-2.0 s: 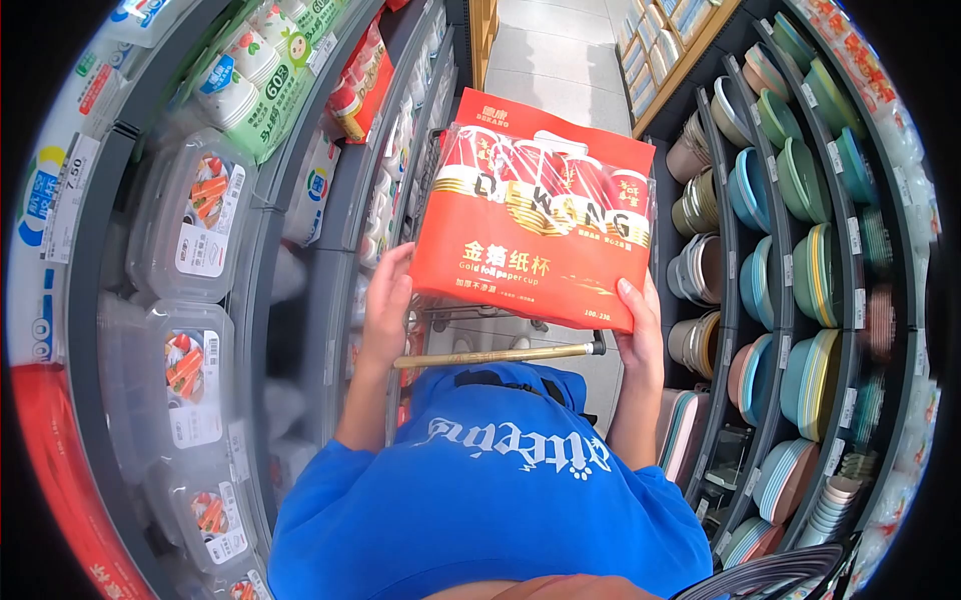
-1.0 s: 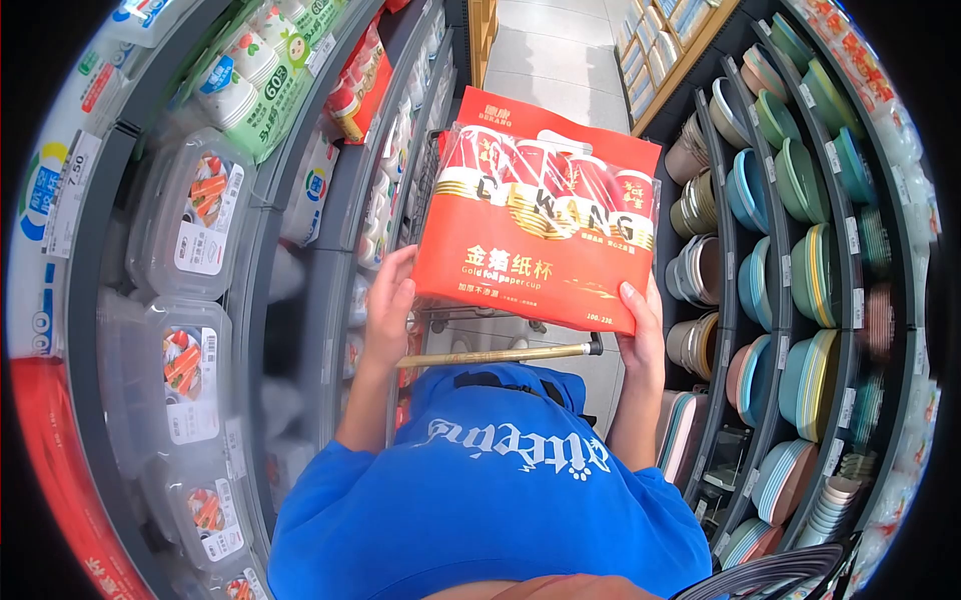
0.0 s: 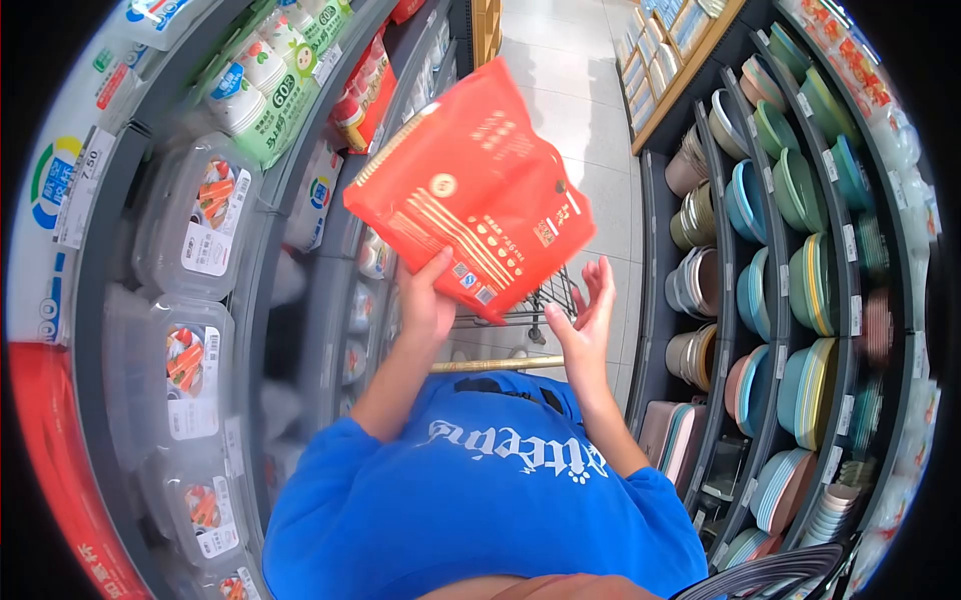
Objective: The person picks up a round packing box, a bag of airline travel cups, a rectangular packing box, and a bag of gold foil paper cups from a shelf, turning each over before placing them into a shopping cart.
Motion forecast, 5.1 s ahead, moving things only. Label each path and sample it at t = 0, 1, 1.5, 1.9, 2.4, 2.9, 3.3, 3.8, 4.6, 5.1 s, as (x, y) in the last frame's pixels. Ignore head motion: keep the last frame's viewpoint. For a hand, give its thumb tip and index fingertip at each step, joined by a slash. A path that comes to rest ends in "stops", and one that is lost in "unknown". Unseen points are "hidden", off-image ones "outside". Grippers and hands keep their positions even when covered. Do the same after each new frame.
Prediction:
red bag of gold foil paper cups: (471, 192) (544, 228) stops
left hand: (442, 250)/(433, 227) (395, 288)/(419, 256) (399, 289)/(423, 258) (399, 290)/(422, 258) (400, 290)/(421, 258) (409, 290)/(418, 256) (410, 286)/(419, 253) (405, 282)/(421, 246) (410, 282)/(425, 247) unknown
right hand: (548, 308)/(600, 262) (645, 325)/(631, 270) (644, 327)/(630, 274) (642, 327)/(628, 274) (641, 325)/(626, 273) (640, 321)/(625, 270) (638, 317)/(624, 268) stops

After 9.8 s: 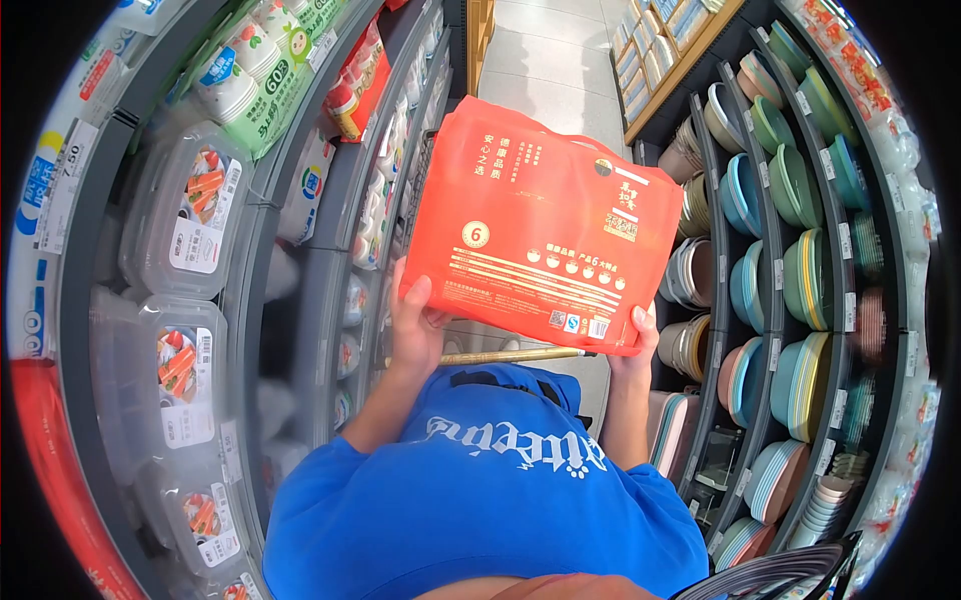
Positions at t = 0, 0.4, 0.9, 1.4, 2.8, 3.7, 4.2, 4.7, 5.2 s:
red bag of gold foil paper cups: (541, 226) (540, 226) (541, 226) (541, 228) (502, 258) (521, 130) stops
wire shopping cart: (499, 346) (499, 346) (499, 346) (499, 346) (499, 346) (499, 346) (499, 346) (499, 346) (494, 179)
left hand: (422, 278)/(428, 260) (422, 277)/(427, 258) (422, 277)/(429, 258) (424, 278)/(430, 257) (408, 314)/(410, 308) (229, 592)/(212, 557) (181, 533)/(162, 506) (418, 247)/(403, 222) (414, 278)/(406, 253)

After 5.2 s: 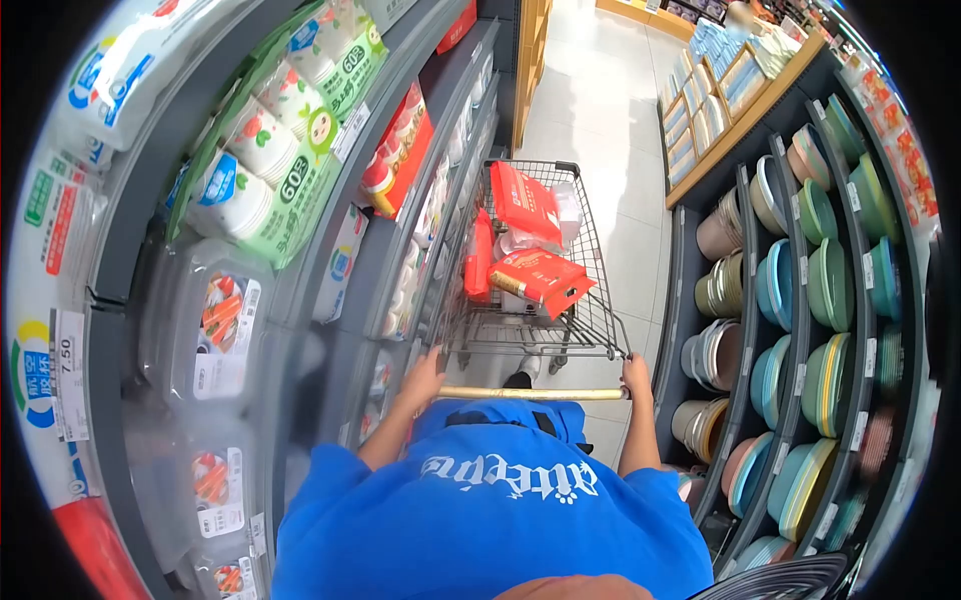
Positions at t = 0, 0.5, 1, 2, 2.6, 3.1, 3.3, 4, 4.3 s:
red bag of gold foil paper cups: (396, 151) (396, 151) (396, 151) (396, 151) (396, 151) (396, 158) (421, 151) (561, 62) (588, 62)
wire shopping cart: (533, 288) (558, 221) (564, 182) (554, 128) (558, 139) (554, 144) (553, 137) (606, 103) (606, 103)
left hand: (441, 375)/(434, 346) (451, 297)/(461, 290) (462, 251)/(475, 242) (480, 184)/(481, 174) (393, 163)/(366, 182) (391, 161)/(374, 168) (407, 164)/(385, 164) (524, 26)/(500, 22) (553, 51)/(525, 41)
right hand: (625, 362)/(627, 359) (638, 305)/(636, 298) (647, 259)/(639, 256) (646, 194)/(643, 198) (621, 148)/(627, 141) (614, 156)/(621, 151) (604, 146)/(609, 141) (615, 53)/(606, 46) (647, 57)/(639, 53)

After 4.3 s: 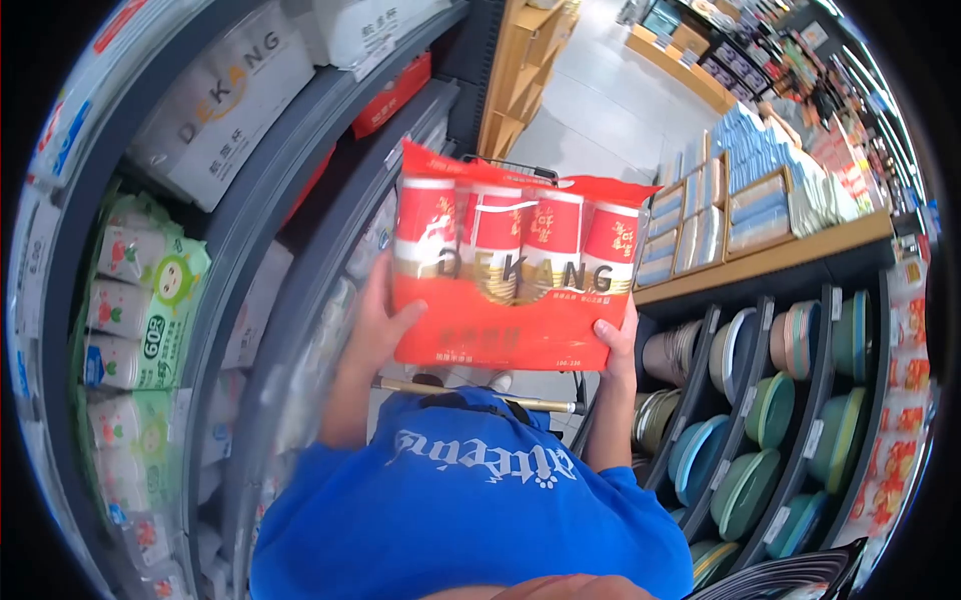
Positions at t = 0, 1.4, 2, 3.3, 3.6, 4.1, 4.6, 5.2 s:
red bag of gold foil paper cups: (514, 265) (531, 250) (532, 252) (449, 234) (481, 243) (514, 250) (514, 260) (519, 261)
left hand: (424, 303)/(399, 246) (437, 341)/(404, 272) (439, 345)/(404, 276) (397, 287)/(417, 269) (411, 310)/(444, 288) (361, 330)/(381, 285) (397, 342)/(387, 291) (403, 344)/(396, 290)
right hand: (599, 322)/(607, 268) (617, 319)/(617, 279) (619, 323)/(617, 285) (515, 338)/(568, 285) (520, 349)/(552, 295) (609, 345)/(605, 295) stops

